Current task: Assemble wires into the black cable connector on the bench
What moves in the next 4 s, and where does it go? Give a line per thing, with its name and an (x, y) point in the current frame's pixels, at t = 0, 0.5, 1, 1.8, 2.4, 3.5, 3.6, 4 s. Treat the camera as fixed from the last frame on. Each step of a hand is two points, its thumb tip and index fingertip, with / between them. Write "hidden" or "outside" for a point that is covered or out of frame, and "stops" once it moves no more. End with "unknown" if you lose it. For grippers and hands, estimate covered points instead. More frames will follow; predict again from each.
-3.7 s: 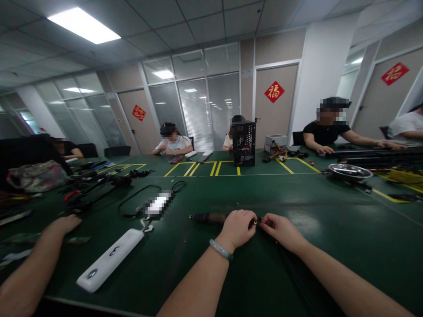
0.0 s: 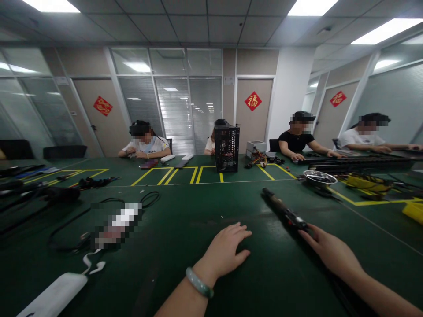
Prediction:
black corded electric screwdriver with cable connector: (288, 214) (207, 235) (207, 236) (204, 239) (205, 245) stops
left hand: (249, 253)/(253, 232) (244, 251)/(241, 225) (243, 247)/(240, 224) (237, 243)/(235, 233) (242, 250)/(241, 235) (243, 250)/(246, 238) (244, 249)/(246, 239) (242, 248)/(246, 244)
right hand: (304, 231)/(304, 226) (250, 247)/(240, 230) (256, 248)/(247, 227) (261, 257)/(255, 248) (257, 254)/(254, 250) (255, 251)/(255, 254) stops

